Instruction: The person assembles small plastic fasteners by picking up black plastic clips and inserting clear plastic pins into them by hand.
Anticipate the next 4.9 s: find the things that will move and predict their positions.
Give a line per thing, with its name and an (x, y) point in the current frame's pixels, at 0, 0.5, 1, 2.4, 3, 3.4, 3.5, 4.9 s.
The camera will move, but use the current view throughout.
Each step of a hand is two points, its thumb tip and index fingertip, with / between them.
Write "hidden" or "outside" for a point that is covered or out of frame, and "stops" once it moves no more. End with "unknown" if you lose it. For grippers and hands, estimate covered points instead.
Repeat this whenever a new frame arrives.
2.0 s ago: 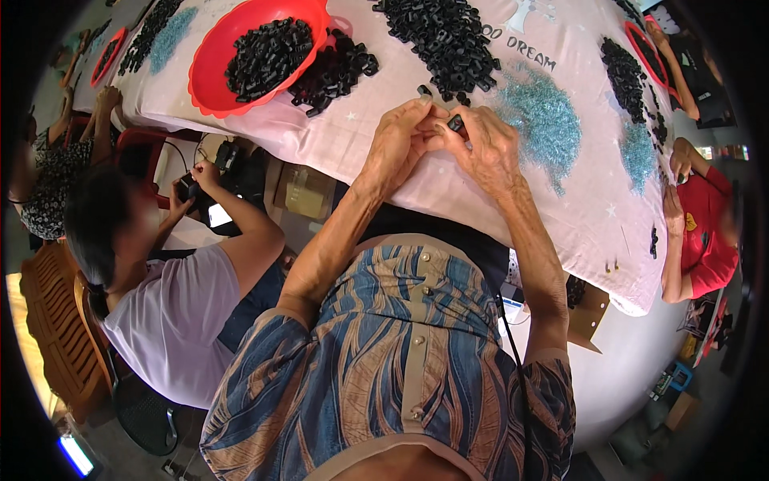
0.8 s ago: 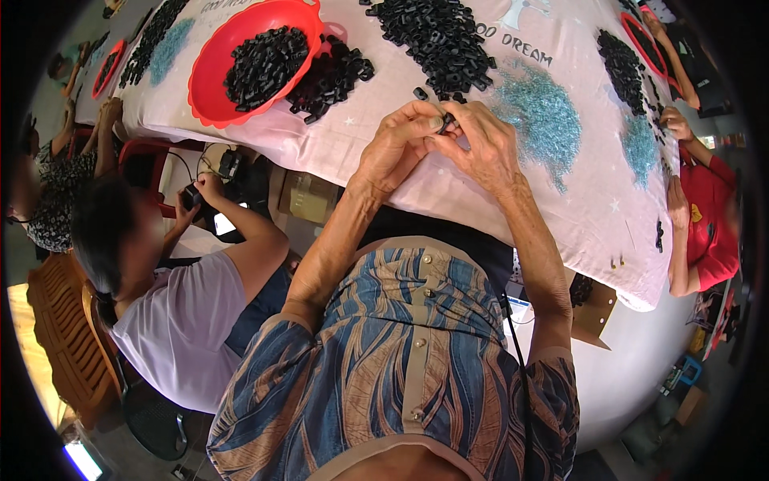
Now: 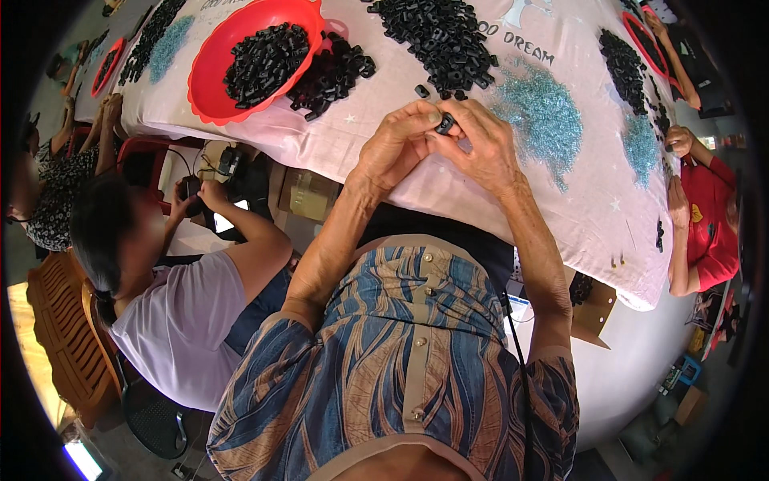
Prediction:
black plastic clip: (445, 124) (447, 125) (443, 122) (443, 123) (432, 105) hidden hidden hidden
left hand: (433, 113)/(441, 117) (431, 118)/(451, 115) (435, 119)/(440, 122) (432, 117)/(440, 122) (421, 107)/(421, 95) (269, 51)/(259, 44) (264, 50)/(255, 43) (410, 107)/(423, 97)
right hand: (439, 133)/(442, 103) (437, 142)/(437, 102) (439, 137)/(443, 102) (436, 138)/(442, 105) (474, 115)/(468, 102) (471, 108)/(472, 98) (471, 109)/(470, 99) (502, 89)/(499, 81)

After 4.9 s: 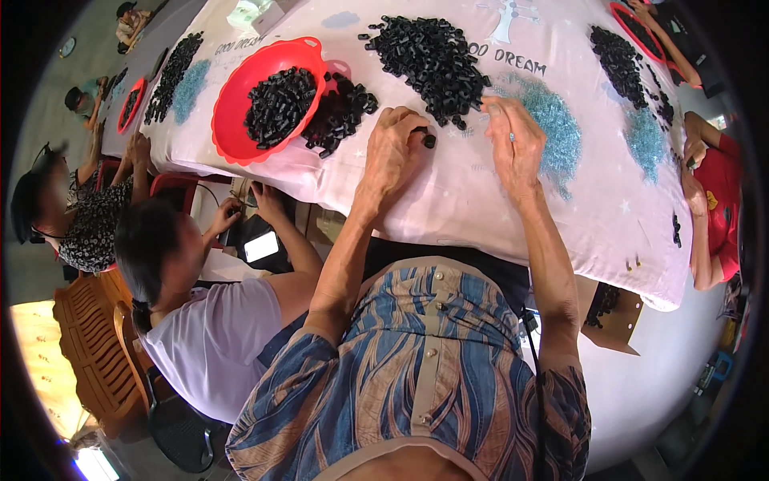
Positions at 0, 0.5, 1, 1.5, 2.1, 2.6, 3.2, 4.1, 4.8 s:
black plastic clip: hidden (410, 118) (422, 123) (422, 125) (416, 124) (415, 124) (414, 124) (439, 132) (423, 123)
left hand: (414, 137)/(425, 127) (402, 128)/(416, 111) (420, 130)/(416, 109) (422, 133)/(423, 118) (414, 132)/(416, 120) (413, 130)/(415, 118) (413, 131)/(414, 119) (433, 138)/(435, 131) (419, 130)/(419, 122)
right hand: (492, 110)/(489, 102) (469, 122)/(470, 116) (468, 126)/(464, 117) (469, 128)/(465, 120) (493, 110)/(490, 101) (489, 118)/(482, 110) (485, 173)/(481, 163) (455, 125)/(450, 113) (451, 122)/(446, 112)

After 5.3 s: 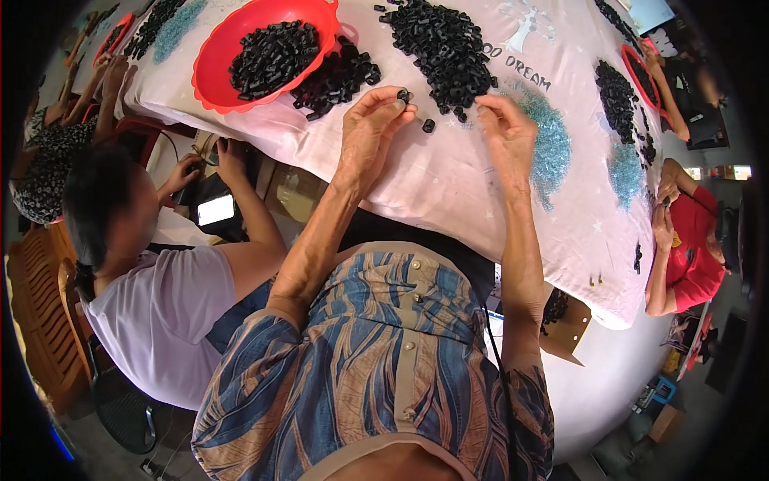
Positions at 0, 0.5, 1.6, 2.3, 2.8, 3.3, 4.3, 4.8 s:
black plastic clip: (404, 96) (406, 97) (438, 116) (402, 95) (417, 104) (426, 112) (443, 122) (445, 123)
left hand: (397, 103)/(401, 94) (398, 103)/(402, 96) (428, 121)/(433, 113) (393, 102)/(399, 95) (411, 109)/(418, 98) (420, 118)/(425, 108) (433, 124)/(433, 120) (436, 125)/(435, 123)
right hand: (483, 108)/(480, 100) (464, 125)/(465, 113) (464, 114)/(458, 105) (472, 122)/(468, 112) (467, 133)/(460, 124) (462, 124)/(459, 112) (461, 116)/(456, 107) (459, 118)/(454, 109)

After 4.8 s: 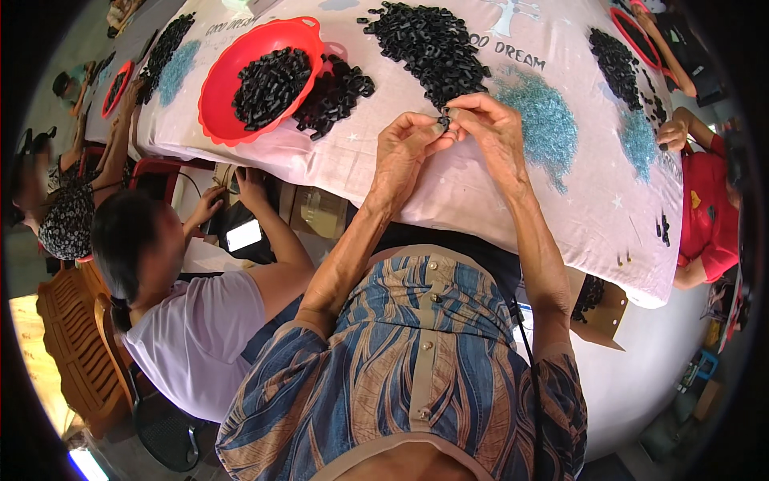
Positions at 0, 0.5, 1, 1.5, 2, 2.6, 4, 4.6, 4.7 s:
left hand: (434, 126)/(433, 123) (437, 129)/(438, 121) (434, 125)/(435, 120) (429, 125)/(433, 120) (428, 122)/(425, 112) (425, 120)/(427, 114) (431, 123)/(438, 123) (434, 130)/(447, 136) (435, 130)/(448, 135)
right hand: (455, 114)/(449, 106) (452, 116)/(448, 111) (449, 119)/(445, 113) (449, 122)/(442, 112) (440, 135)/(434, 108) (440, 134)/(438, 108) (435, 142)/(436, 107) (442, 139)/(444, 112) (443, 141)/(444, 114)

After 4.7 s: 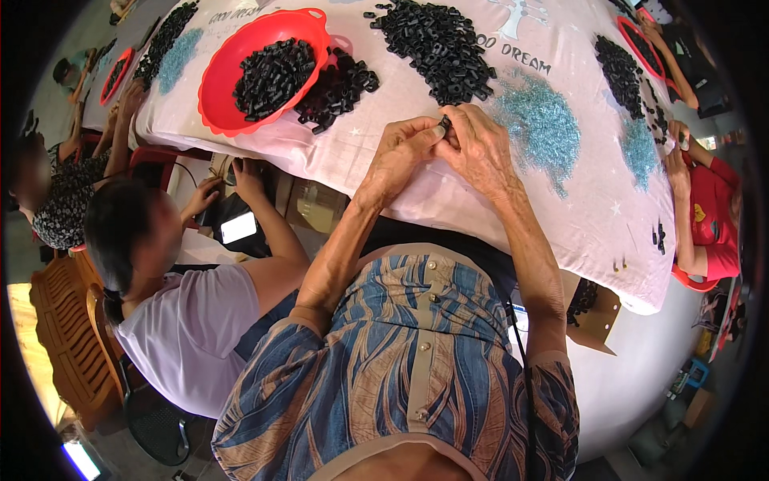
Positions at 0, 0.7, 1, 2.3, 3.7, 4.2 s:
left hand: (439, 128)/(452, 134) (439, 132)/(447, 143) (442, 129)/(452, 141) (418, 106)/(443, 124) (360, 90)/(360, 85) (339, 87)/(343, 78)
right hand: (446, 139)/(449, 113) (442, 141)/(449, 118) (443, 139)/(447, 112) (429, 137)/(441, 117) (442, 128)/(456, 94) (487, 99)/(487, 83)

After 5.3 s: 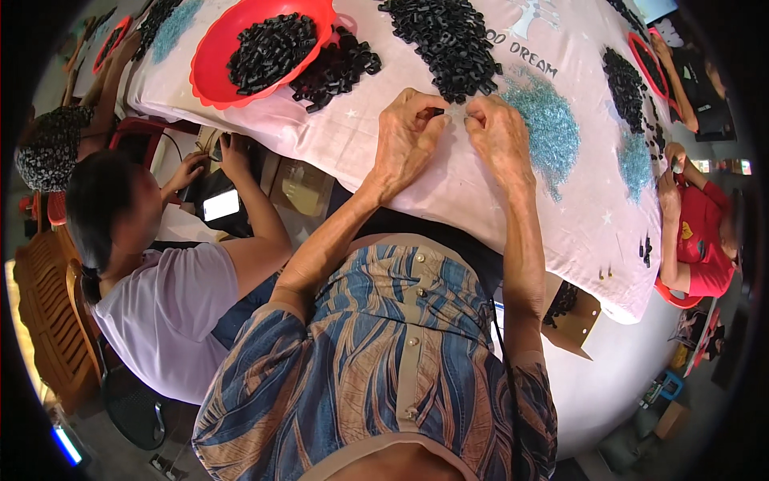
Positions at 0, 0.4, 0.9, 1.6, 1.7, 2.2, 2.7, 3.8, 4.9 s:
black plastic clip: (433, 112) hidden hidden (441, 110) (440, 109) (445, 110) (449, 114) (419, 90) (421, 92)
clear plastic pin: hidden (456, 115) (479, 101) (457, 109) (455, 109) (459, 106) (457, 112) hidden hidden
left hand: (440, 122)/(444, 108) (444, 119)/(449, 107) (442, 116)/(442, 105) (437, 123)/(443, 101) (437, 121)/(443, 103) (435, 110)/(436, 102) (438, 114)/(442, 107) (414, 97)/(416, 89) (414, 98)/(417, 90)
right hand: (472, 120)/(477, 115) (465, 117)/(459, 107) (483, 104)/(474, 94) (465, 108)/(456, 101) (466, 108)/(458, 101) (468, 106)/(462, 100) (463, 110)/(458, 103) (479, 105)/(472, 92) (470, 113)/(463, 103)

